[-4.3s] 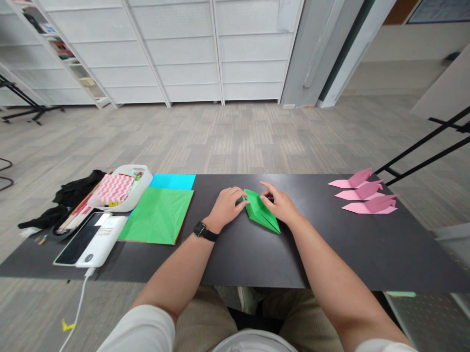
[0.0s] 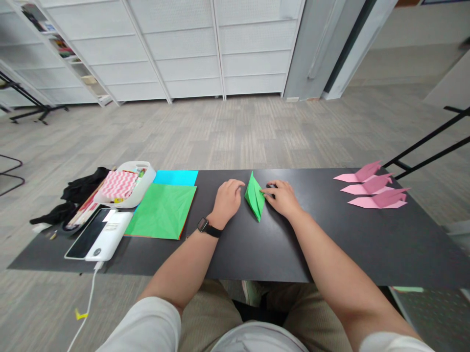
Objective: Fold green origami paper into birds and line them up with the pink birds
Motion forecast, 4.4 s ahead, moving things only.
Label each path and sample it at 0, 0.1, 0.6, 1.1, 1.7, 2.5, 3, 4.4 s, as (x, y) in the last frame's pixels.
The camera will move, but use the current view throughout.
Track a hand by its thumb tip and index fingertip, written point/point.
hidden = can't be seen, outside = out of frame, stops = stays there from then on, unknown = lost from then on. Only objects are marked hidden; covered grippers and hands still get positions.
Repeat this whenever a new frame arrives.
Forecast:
left hand: (239, 190)/(245, 187) (243, 193)/(247, 192) (249, 198)/(257, 196) (250, 202)/(259, 199) (248, 202)/(257, 198) (253, 204)/(258, 200) (253, 204)/(255, 196) (256, 211)/(253, 198)
right hand: (266, 195)/(260, 192) (266, 195)/(259, 193) (264, 195)/(259, 194) (262, 197)/(258, 193) (264, 211)/(259, 196) (266, 215)/(259, 195) (262, 202)/(259, 198) (261, 201)/(254, 198)

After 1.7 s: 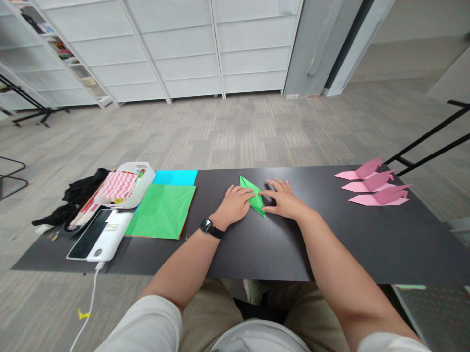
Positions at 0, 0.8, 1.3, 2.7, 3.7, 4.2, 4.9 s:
left hand: (247, 201)/(257, 197) (253, 203)/(258, 199) (253, 203)/(254, 195) (256, 210)/(252, 197) (245, 187)/(246, 190) (253, 204)/(251, 200) (249, 198)/(248, 195)
right hand: (264, 210)/(259, 195) (266, 214)/(259, 194) (262, 201)/(259, 197) (261, 200)/(253, 197) (257, 204)/(258, 204) (259, 205)/(259, 204) (258, 203)/(255, 198)

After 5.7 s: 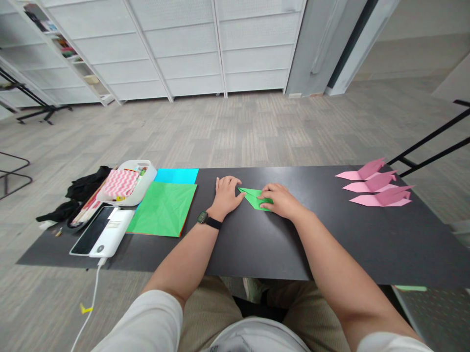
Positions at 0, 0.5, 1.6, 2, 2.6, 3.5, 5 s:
left hand: (243, 193)/(241, 186) (236, 186)/(240, 183) (252, 202)/(255, 197) (250, 201)/(252, 196) (248, 198)/(251, 197) (249, 195)/(250, 195) (250, 195)/(250, 192)
right hand: (262, 206)/(258, 200) (262, 206)/(258, 200) (269, 195)/(261, 192) (268, 194)/(261, 193) (267, 196)/(261, 194) (266, 193)/(262, 194) (266, 191)/(261, 191)

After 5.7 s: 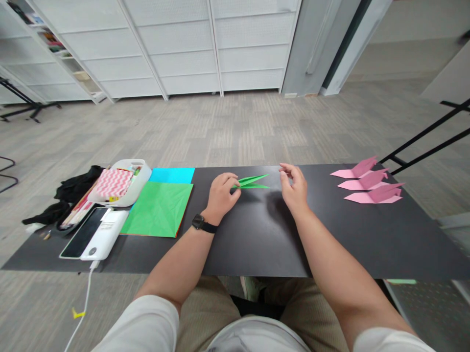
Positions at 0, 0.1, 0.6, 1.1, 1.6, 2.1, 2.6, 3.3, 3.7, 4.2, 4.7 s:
folded green origami paper: (246, 183) (249, 187) (252, 195) stops
left hand: (236, 189)/(238, 188) (238, 192)/(241, 192) (252, 204)/(251, 200) (249, 202)/(251, 203) (250, 201)/(251, 202) (249, 201)/(251, 202) (247, 201)/(254, 205) (245, 202)/(253, 207) (244, 202)/(253, 206) (253, 201)/(253, 198) (246, 202)/(247, 194)
right hand: (283, 173)/(279, 165) (272, 179)/(270, 172) (258, 199)/(257, 201) (259, 200)/(259, 201) (258, 199)/(260, 201) (258, 200)/(259, 199) (258, 199)/(258, 195) (263, 199)/(262, 189) (261, 195)/(260, 189) (258, 198)/(257, 194) (258, 201)/(257, 194)

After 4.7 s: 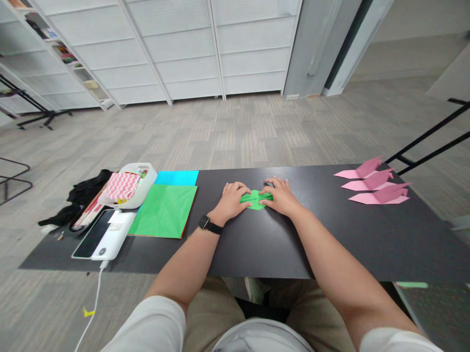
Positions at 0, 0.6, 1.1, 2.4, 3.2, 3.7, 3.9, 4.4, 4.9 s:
left hand: (250, 204)/(251, 195) (253, 203)/(260, 199) (259, 207)/(260, 201) (254, 205)/(255, 197) (253, 201)/(255, 200) (253, 202)/(257, 201) (253, 202)/(258, 202) (249, 204)/(259, 206) (249, 204)/(258, 207)
right hand: (262, 202)/(260, 195) (264, 201)/(260, 196) (266, 192)/(265, 185) (262, 205)/(260, 199) (261, 199)/(262, 199) (262, 199)/(261, 198) (262, 199)/(258, 194) (261, 200)/(259, 197) (269, 198)/(265, 191)

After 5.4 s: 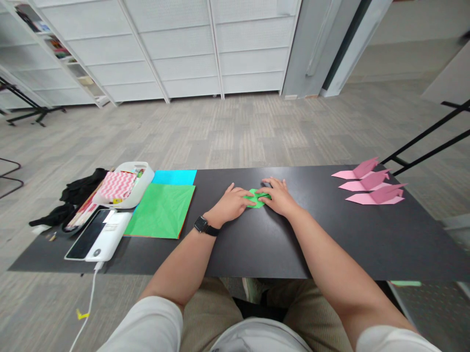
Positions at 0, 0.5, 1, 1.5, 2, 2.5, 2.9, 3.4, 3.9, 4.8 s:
left hand: (246, 205)/(258, 208) (247, 209)/(250, 210) (246, 209)/(246, 210) (248, 195)/(245, 191) (247, 195)/(246, 193) (251, 196)/(249, 196) (254, 197)/(251, 199) (254, 204)/(252, 200) (255, 203)/(254, 196) (247, 195)/(250, 195)

